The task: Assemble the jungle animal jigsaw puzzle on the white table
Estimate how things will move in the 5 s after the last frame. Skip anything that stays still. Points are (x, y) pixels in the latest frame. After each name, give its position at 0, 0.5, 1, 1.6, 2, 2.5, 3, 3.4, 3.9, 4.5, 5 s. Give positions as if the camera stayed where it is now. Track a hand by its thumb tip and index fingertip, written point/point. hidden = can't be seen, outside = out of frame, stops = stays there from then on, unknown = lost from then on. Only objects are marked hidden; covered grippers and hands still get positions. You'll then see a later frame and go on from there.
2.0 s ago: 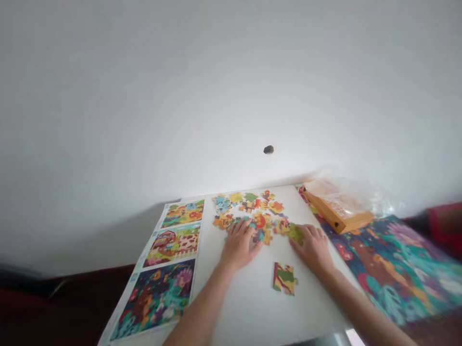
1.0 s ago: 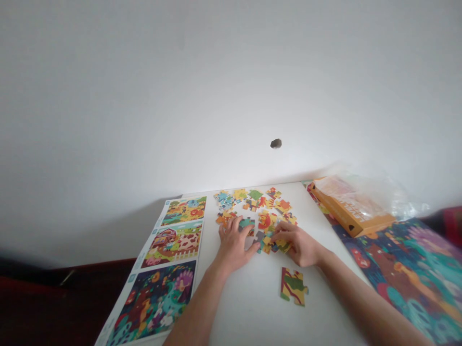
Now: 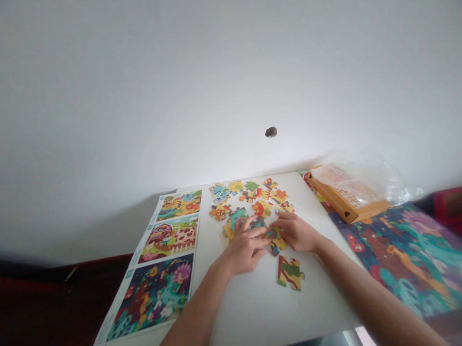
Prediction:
lime green and yellow puzzle piece: (278, 240) (281, 243) (286, 233) hidden hidden hidden hidden hidden hidden hidden hidden
yellow and dark blue puzzle piece: (272, 247) (269, 256) (264, 263) (258, 261) stops
teal, grey and orange puzzle piece: (235, 223) (236, 220) (236, 220) (243, 220) (244, 224) (245, 227) (244, 227) (244, 229) (245, 232) (242, 231) (230, 227)
left hand: (263, 249)/(275, 242) (254, 246)/(265, 256) (254, 256)/(271, 258) (234, 224)/(239, 217) (248, 232)/(243, 221) (251, 241)/(246, 226) (246, 232)/(246, 219) (250, 242)/(246, 222) (251, 244)/(249, 228) (246, 236)/(248, 220) (232, 228)/(236, 217)
right hand: (284, 234)/(270, 228) (285, 233)/(281, 232) (293, 226)/(281, 225) (261, 227)/(250, 220) (253, 237)/(250, 220) (268, 228)/(254, 218) (268, 230)/(255, 228) (263, 227)/(255, 225) (259, 228)/(251, 216) (259, 228)/(253, 216) (260, 223)/(259, 219)

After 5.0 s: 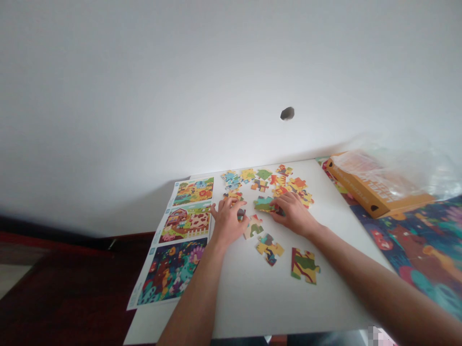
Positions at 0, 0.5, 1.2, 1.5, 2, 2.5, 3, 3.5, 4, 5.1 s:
teal, grey and orange puzzle piece: (241, 214) hidden hidden hidden hidden (219, 214) stops
teal and green puzzle piece: (263, 204) (262, 202) (252, 199) (253, 198) (245, 191) stops
teal and red puzzle piece: hidden hidden (266, 210) (267, 209) (268, 212) (268, 212) (270, 216) (269, 222) (265, 224) (255, 205)
lion face puzzle piece: hidden hidden hidden hidden hidden (275, 200) (276, 198) (274, 200) (274, 197) (283, 220)
left hand: (243, 215)/(247, 205) (257, 225)/(264, 213) (253, 218)/(255, 210) (256, 222)/(258, 211) (256, 225)/(263, 219) (260, 226)/(261, 226) (262, 231)/(267, 223) (265, 233)/(269, 225) (273, 249)/(275, 233) (281, 242)/(285, 228)
right hand: (272, 211)/(271, 208) (271, 214)/(264, 212) (276, 218)/(264, 216) (275, 217)/(270, 203) (289, 206)/(280, 198) (288, 209)/(274, 197) (294, 207)/(277, 196) (291, 209)/(277, 198) (279, 205)/(279, 198) (295, 194)/(290, 187)

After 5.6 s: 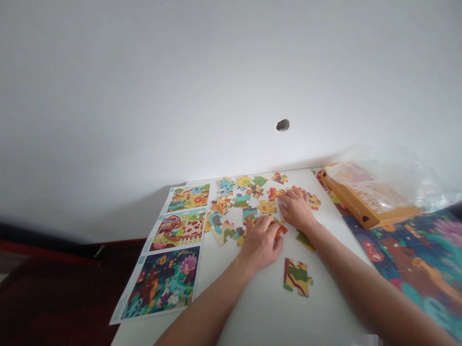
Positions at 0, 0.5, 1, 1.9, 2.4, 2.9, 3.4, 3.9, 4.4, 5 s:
green and brown corner puzzle piece: (297, 277) (297, 277) (297, 277) (297, 277) (297, 277) (297, 277) (297, 277) (297, 277) (297, 277) (295, 243)
lion face puzzle piece: (279, 229) (270, 231) (267, 231) (263, 223) (267, 226) (266, 226) (265, 226) (266, 225) (266, 226) (267, 232)
yellow and orange striped puzzle piece: (275, 194) (275, 195) (278, 201) (274, 221) (272, 242) (269, 244) (268, 243) (269, 243) (270, 242) (269, 250)
left hand: (280, 237)/(281, 231) (262, 238)/(274, 234) (264, 240)/(270, 224) (259, 232)/(264, 219) (259, 228)/(262, 220) (257, 226)/(264, 219) (255, 225)/(262, 228) (256, 231)/(263, 235) (248, 231)/(260, 216) (265, 243)/(266, 232)
right hand: (282, 204)/(277, 198) (281, 206)/(280, 202) (280, 210)/(282, 208) (275, 229)/(275, 214) (273, 235)/(275, 227) (270, 238)/(271, 229) (270, 233)/(270, 227) (271, 231)/(270, 229) (275, 242)/(283, 241) (294, 241)/(296, 233)

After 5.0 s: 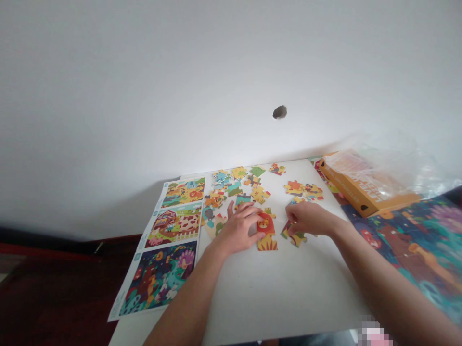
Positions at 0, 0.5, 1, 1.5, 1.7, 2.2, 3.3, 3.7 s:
green and brown corner puzzle piece: (293, 234) (285, 209) (279, 200) stops
lion face puzzle piece: (265, 224) (268, 243) (267, 242) (266, 244) (266, 245) (266, 245) (260, 241) (261, 241)
yellow and orange striped puzzle piece: (267, 242) (272, 268) (271, 268) (270, 271) (264, 269) stops
red lion cub puzzle piece: (276, 169) (276, 169) (276, 169) (276, 169) (275, 170) (274, 185) (281, 236) (279, 233)
left hand: (263, 235)/(265, 224) (272, 251)/(271, 238) (271, 258)/(271, 235) (272, 259)/(271, 237) (270, 259)/(272, 237) (269, 259)/(271, 238) (262, 247)/(263, 234) (262, 246)/(265, 236)
right hand: (292, 231)/(294, 224) (285, 201)/(289, 203) (292, 205)/(299, 209) (282, 182)/(284, 179) (272, 176)/(279, 171) (270, 192)/(270, 177) (275, 228)/(267, 218) (271, 224)/(270, 215)

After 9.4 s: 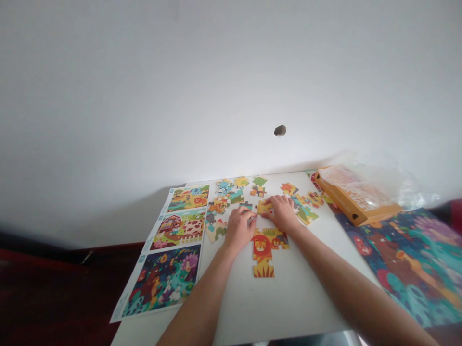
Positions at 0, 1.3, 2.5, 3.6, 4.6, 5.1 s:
yellow and orange striped puzzle piece: (263, 269) (263, 269) (258, 260) (258, 261) (262, 273) (262, 273)
yellow puzzle piece with small spots: (264, 208) (276, 245) (285, 248) (281, 245) (268, 215) (268, 215)
left hand: (251, 220)/(256, 218) (256, 225)/(258, 218) (261, 233)/(267, 230) (262, 234)/(266, 227) (267, 240)/(273, 235) (251, 234)/(266, 226)
right hand: (264, 211)/(267, 205) (272, 229)/(266, 230) (278, 231)/(271, 230) (280, 233)/(273, 237) (312, 204)/(311, 193) (290, 208)/(288, 201)

